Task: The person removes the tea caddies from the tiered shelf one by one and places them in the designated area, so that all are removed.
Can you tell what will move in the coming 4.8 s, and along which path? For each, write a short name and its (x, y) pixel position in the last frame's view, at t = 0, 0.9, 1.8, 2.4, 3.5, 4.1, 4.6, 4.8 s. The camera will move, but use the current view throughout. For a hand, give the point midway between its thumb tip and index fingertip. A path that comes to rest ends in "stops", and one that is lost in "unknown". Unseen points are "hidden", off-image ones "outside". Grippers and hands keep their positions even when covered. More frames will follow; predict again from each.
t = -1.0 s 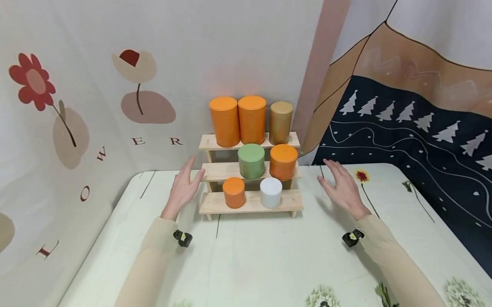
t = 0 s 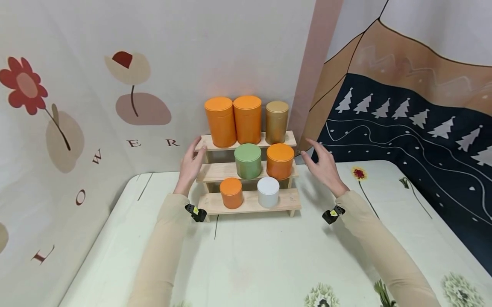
gold cylindrical tea caddy: (276, 122) (276, 122) (276, 121) (279, 123) (302, 119) (313, 123) (318, 130) (319, 134)
right hand: (298, 146) (287, 123) (273, 109) (277, 111) (300, 106) (312, 109) (317, 117) (318, 121)

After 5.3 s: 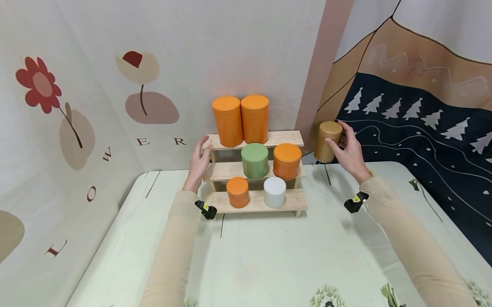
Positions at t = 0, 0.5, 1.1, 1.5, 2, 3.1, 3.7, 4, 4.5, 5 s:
gold cylindrical tea caddy: (327, 142) (327, 149) (324, 158) (323, 164) (321, 168) stops
right hand: (327, 130) (327, 138) (324, 149) (322, 155) (321, 160) (326, 147) (321, 140) (315, 137) (305, 130) (294, 123)

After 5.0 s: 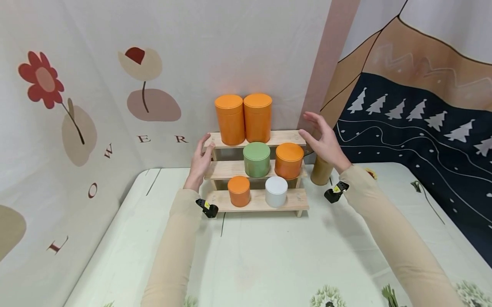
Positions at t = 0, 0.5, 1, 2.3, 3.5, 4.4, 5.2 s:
tall orange tea caddy: (258, 118) (258, 118) (258, 118) (258, 118) (280, 117) (300, 118) (312, 121)
right hand: (297, 122) (283, 115) (269, 108) (257, 105) (278, 104) (299, 105) (312, 108)

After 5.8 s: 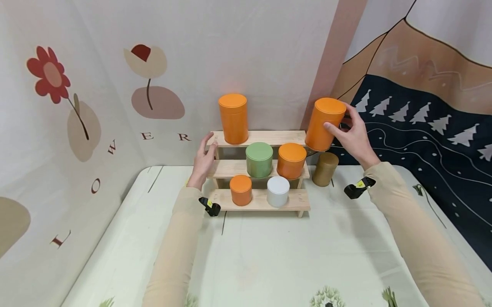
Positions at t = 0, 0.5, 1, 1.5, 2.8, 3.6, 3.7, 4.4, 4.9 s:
tall orange tea caddy: (325, 125) (334, 124) (340, 131) (350, 134) (357, 151) (348, 165) stops
right hand: (326, 112) (341, 111) (346, 120) (354, 124) (363, 145) (352, 159) (352, 159) (350, 160) (362, 155)

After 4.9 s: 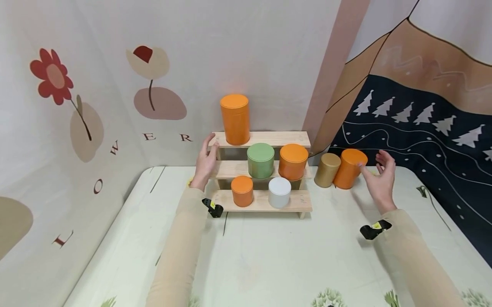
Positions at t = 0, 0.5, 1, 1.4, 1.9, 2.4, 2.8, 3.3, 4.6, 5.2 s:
right hand: (365, 156) (361, 146) (343, 139) (325, 139) (311, 135) (294, 129) (280, 121) (265, 114) (233, 108) (231, 112)

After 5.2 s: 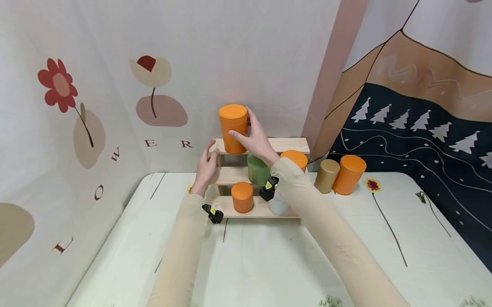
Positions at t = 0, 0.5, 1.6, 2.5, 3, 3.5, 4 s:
tall orange tea caddy: (234, 129) (236, 128) (265, 122) (290, 124) (302, 124) (315, 124) (325, 125)
right hand: (232, 118) (234, 119) (264, 112) (289, 115) unknown

